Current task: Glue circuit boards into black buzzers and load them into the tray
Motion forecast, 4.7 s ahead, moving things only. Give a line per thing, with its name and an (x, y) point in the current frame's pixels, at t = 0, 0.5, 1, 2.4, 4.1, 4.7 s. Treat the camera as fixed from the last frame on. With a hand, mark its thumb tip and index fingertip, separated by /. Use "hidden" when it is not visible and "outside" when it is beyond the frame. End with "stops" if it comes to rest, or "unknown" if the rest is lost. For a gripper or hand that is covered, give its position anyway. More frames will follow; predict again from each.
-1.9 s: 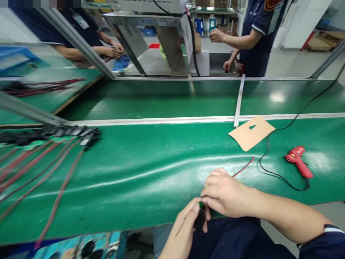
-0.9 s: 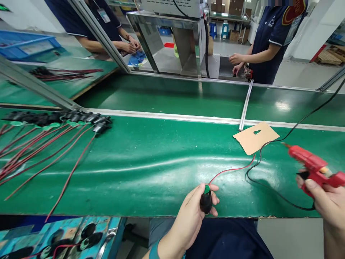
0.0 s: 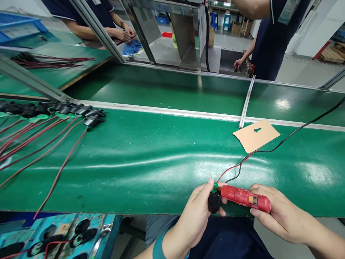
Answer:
red hot glue gun: (244, 198) (242, 197) (241, 199) (245, 201) (312, 171) (297, 167)
black buzzer with circuit board and red wire: (214, 200) (213, 200) (213, 199) (212, 197) (204, 193) (199, 205)
left hand: (217, 177)/(229, 188) (217, 176)/(229, 188) (216, 178)/(227, 185) (213, 177)/(221, 194) (206, 173)/(211, 192) (201, 187)/(213, 192)
right hand: (253, 210)/(249, 210) (252, 207)/(253, 211) (252, 209)/(254, 212) (255, 215)/(254, 213) (309, 182)/(311, 183) (217, 194)/(209, 178)

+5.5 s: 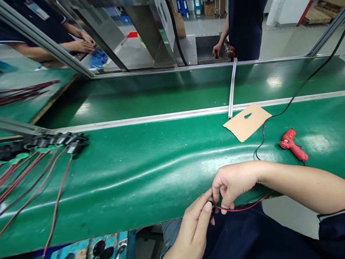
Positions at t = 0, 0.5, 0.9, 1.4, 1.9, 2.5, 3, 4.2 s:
black buzzer with circuit board and red wire: (211, 209) (210, 210) (209, 213) (208, 213) (209, 212) (208, 209) (210, 209) (210, 198)
left hand: (208, 204)/(215, 187) (207, 213)/(211, 187) (208, 220)/(207, 188) (206, 217)/(210, 199) (208, 211)/(213, 203) (207, 206)/(213, 201) (210, 209)/(214, 199) (212, 194)/(217, 189)
right hand: (226, 216)/(220, 210) (224, 215)/(223, 223) (226, 216)/(233, 222) (225, 218)/(233, 227) (227, 219)/(230, 226) (220, 208)/(222, 216) (221, 208)/(231, 212) (220, 203)/(217, 204)

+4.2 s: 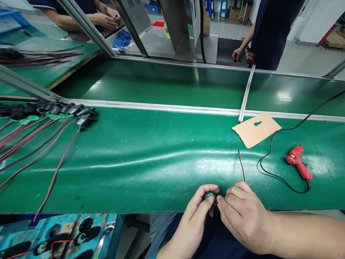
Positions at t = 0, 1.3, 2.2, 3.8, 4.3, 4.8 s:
black buzzer with circuit board and red wire: (210, 198) (210, 195) (208, 192) (204, 195) (210, 206) (209, 200)
left hand: (212, 195)/(217, 190) (212, 192)/(218, 191) (209, 192)/(210, 185) (205, 198)/(206, 187) (216, 212)/(211, 201) (209, 199)/(213, 198)
right hand: (221, 206)/(217, 206) (217, 200)/(210, 196) (227, 196)/(219, 188) (241, 192)/(239, 187) (217, 201)/(217, 204) (241, 187)/(238, 197)

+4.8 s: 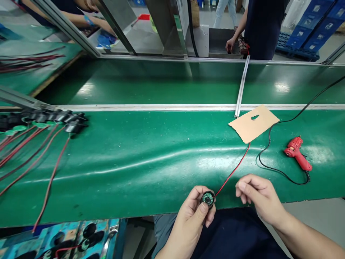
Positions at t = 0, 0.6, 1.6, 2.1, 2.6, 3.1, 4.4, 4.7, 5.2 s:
black buzzer with circuit board and red wire: (208, 199) (183, 207) (184, 223) (186, 222) (187, 227) (183, 229) (184, 223) (188, 227) (191, 228)
left hand: (206, 199)/(212, 197) (168, 201)/(191, 197) (193, 225)/(181, 220) (193, 218)/(185, 216) (191, 224)/(187, 223) (195, 227)/(183, 221) (198, 226)/(184, 217) (204, 231)/(189, 221) (207, 233)/(190, 225)
right hand: (239, 184)/(237, 194) (220, 188)/(222, 200) (199, 213)/(194, 221) (198, 213)/(196, 214) (199, 216)/(199, 223) (197, 220)/(197, 221) (205, 215)/(192, 216) (207, 226)/(193, 230) (204, 219)/(203, 223)

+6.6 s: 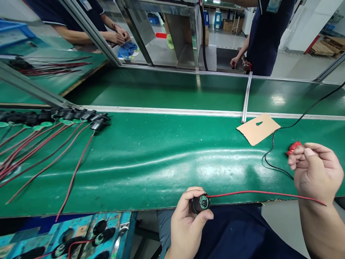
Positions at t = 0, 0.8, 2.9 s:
black buzzer with circuit board and red wire: (200, 204) (191, 201) hidden
left hand: (210, 207)/(201, 196) (192, 202)/(194, 193) unknown
right hand: (300, 149)/(301, 151) (264, 148)/(255, 149) outside

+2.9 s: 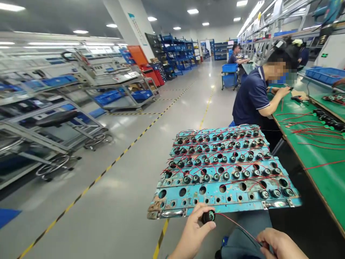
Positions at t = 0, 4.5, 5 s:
left hand: (214, 221)/(214, 211) outside outside

